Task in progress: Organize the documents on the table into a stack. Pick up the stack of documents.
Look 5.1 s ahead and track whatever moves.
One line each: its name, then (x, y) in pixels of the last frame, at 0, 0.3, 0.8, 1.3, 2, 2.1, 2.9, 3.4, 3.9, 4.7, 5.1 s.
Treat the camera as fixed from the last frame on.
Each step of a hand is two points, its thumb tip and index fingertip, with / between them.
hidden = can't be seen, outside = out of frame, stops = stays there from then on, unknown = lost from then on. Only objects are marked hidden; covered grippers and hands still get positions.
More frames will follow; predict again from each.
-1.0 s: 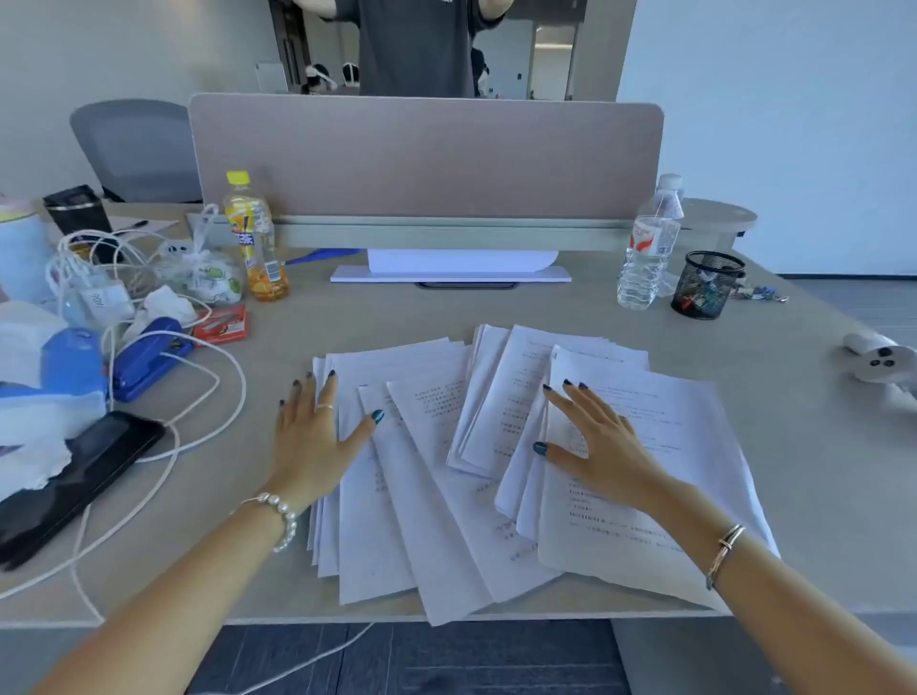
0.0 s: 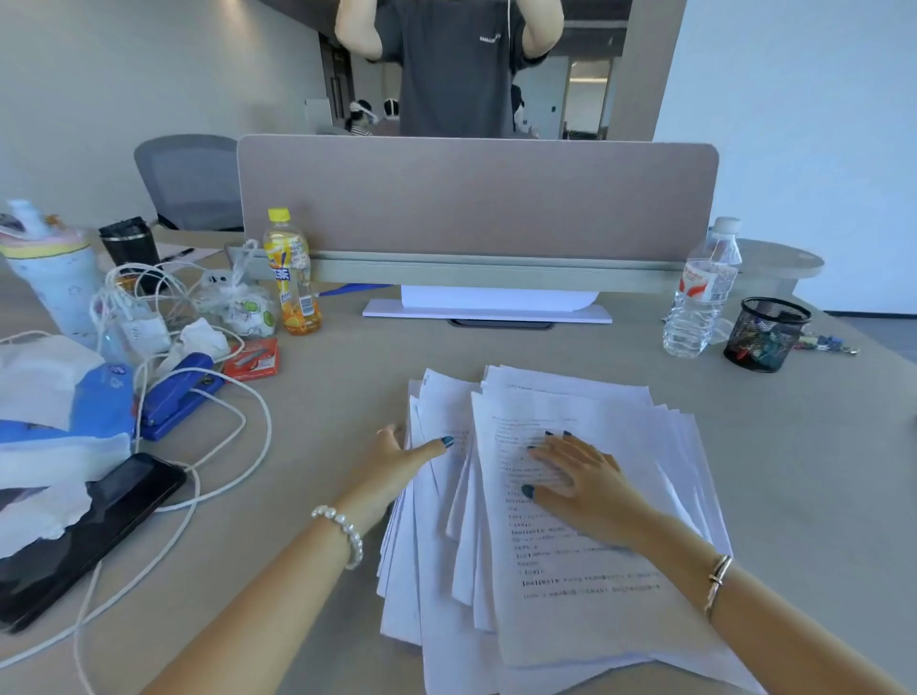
stack of printed white papers: (559, 523) (547, 527) (532, 500) (544, 470) (542, 332) (536, 333) (533, 341) (555, 360) (589, 407) (839, 531) outside
left hand: (449, 441)/(412, 432) (484, 468)/(446, 444) (460, 473)/(436, 429) (504, 452)/(491, 415) (510, 393)/(491, 351) (493, 385)/(473, 347) (486, 369)/(479, 353) (512, 410)/(511, 404) (543, 460)/(535, 452) (766, 611)/(735, 582) outside
right hand: (528, 486)/(530, 441) (485, 494)/(490, 447) (603, 472)/(620, 437) (608, 438)/(658, 388) (581, 393)/(588, 367) (575, 390)/(587, 354) (577, 372)/(582, 370) (597, 421)/(605, 415) (641, 480)/(666, 484) outside outside

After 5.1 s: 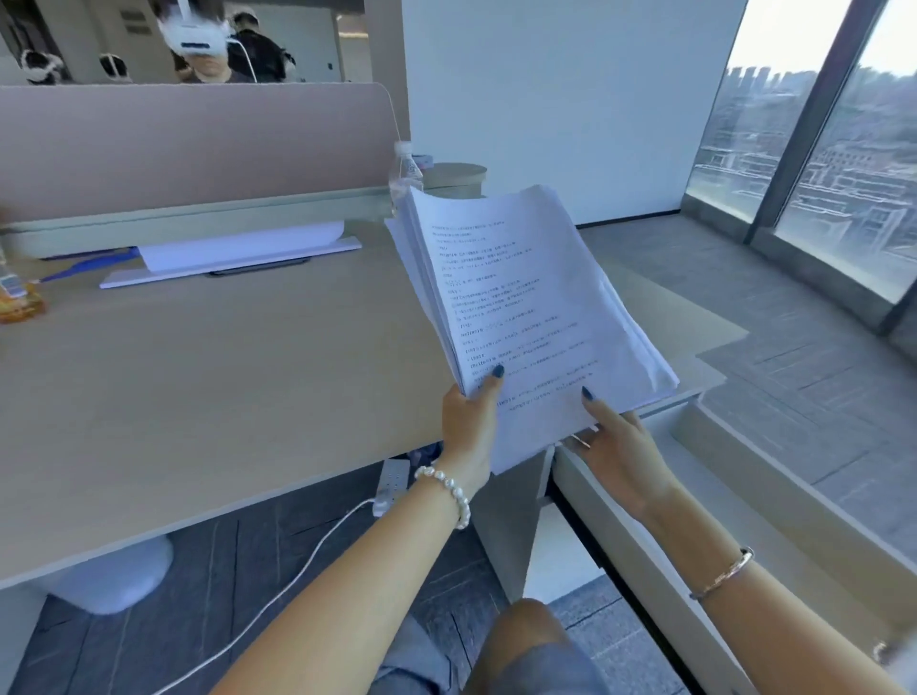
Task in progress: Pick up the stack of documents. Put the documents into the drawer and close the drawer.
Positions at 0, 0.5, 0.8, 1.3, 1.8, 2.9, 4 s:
stack of printed white papers: (527, 322) (721, 397) (796, 484) (739, 515) (707, 549) (657, 477) hidden
light gray cabinet drawer: (738, 552) (738, 552) (738, 552) (738, 552) (738, 552) (756, 477) (659, 404)
left hand: (504, 364)/(499, 365) (627, 365)/(571, 336) (634, 355)/(614, 335) (639, 358)/(612, 349) (639, 356)/(615, 350) (644, 359)/(615, 354) (610, 346)/(603, 348)
right hand: (582, 393)/(573, 372) (766, 477)/(766, 452) (876, 564)/(862, 535) (798, 574)/(790, 559) (789, 542)/(849, 546) (711, 494)/(720, 475) (599, 437)/(639, 416)

